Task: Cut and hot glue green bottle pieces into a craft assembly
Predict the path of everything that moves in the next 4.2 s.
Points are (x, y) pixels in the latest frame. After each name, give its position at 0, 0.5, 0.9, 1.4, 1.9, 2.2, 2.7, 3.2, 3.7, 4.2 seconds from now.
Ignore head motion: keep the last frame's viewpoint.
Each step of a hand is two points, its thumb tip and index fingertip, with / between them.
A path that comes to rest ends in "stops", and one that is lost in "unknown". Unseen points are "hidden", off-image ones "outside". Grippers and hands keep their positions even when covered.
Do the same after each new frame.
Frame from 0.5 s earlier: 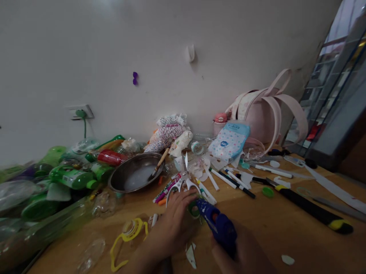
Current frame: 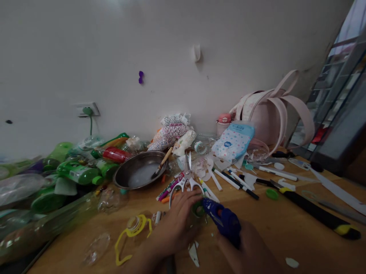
left hand: (195, 221)/(204, 200) (195, 221)/(205, 201) (194, 221)/(205, 201) (193, 218)/(202, 198) (194, 219)/(204, 200) (193, 216)/(201, 201) (195, 216)/(199, 208) (192, 217)/(200, 196) (194, 223)/(202, 207) (188, 229)/(201, 205)
right hand: (221, 232)/(216, 233) (221, 231)/(219, 234) (222, 231)/(220, 238) (221, 231)/(218, 238) (223, 232)/(218, 239) (223, 233)/(219, 242) (222, 232)/(219, 232) (222, 236)/(217, 239) (220, 236)/(215, 236) (223, 237)/(216, 240)

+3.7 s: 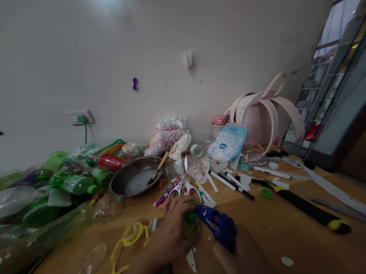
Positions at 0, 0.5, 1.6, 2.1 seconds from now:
left hand: (190, 227)/(197, 211) (185, 234)/(196, 209) (193, 226)/(200, 211) (193, 224)/(198, 208)
right hand: (216, 239)/(212, 239) (218, 240)/(212, 244) (218, 242)/(215, 237) (219, 242)/(219, 242)

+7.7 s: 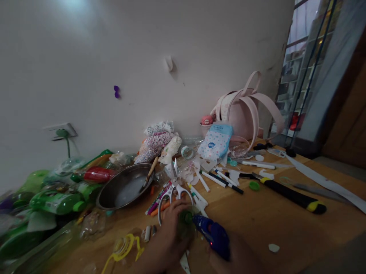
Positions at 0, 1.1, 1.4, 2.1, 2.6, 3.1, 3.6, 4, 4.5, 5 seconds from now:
green plastic bottle top piece: (185, 222) (184, 226) (183, 227) (180, 226) (177, 230) (178, 231) (177, 232) (178, 231) (179, 211) (179, 211)
blue hot glue gun: (214, 234) (212, 229) (212, 230) (196, 220) (189, 219) (192, 220) (192, 225) (195, 224) (236, 193) (233, 208)
left hand: (184, 232)/(189, 210) (180, 243)/(186, 218) (181, 244)/(186, 217) (186, 241)/(186, 208) (188, 244)/(186, 208) (190, 245)/(187, 208) (190, 247)/(190, 212) (188, 245)/(189, 211) (183, 220)/(176, 197) (184, 220)/(177, 197)
right hand: (213, 250)/(209, 247) (213, 246)/(211, 242) (213, 246)/(211, 245) (199, 238)/(207, 240) (188, 240)/(203, 239) (194, 241)/(208, 243) (194, 245)/(202, 237) (199, 242)/(209, 245) (231, 199)/(236, 212) (227, 217)/(223, 202)

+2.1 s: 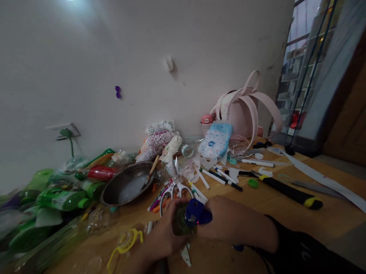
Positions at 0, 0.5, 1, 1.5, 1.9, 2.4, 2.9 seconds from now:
green plastic bottle top piece: (181, 221) (179, 225) (179, 226) (178, 227) (179, 226) (180, 207) (180, 207)
blue hot glue gun: (196, 214) (190, 213) (193, 214) (192, 219) (195, 218) (235, 190) (232, 204)
left hand: (187, 235)/(186, 204) (189, 238)/(187, 204) (190, 239)/(188, 204) (190, 241)/(190, 208) (189, 239)/(189, 207) (184, 215)/(177, 194) (185, 215)/(177, 194)
right hand: (199, 231)/(207, 233) (188, 232)/(202, 232) (195, 234)/(207, 235) (194, 237)/(202, 230) (199, 234)/(208, 238) (230, 195)/(235, 208) (226, 213)/(223, 199)

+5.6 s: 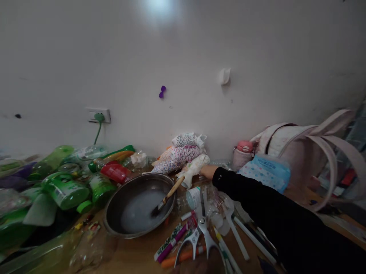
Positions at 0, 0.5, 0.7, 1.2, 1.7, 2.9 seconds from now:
long translucent glue stick: hidden (280, 190) hidden hidden hidden outside

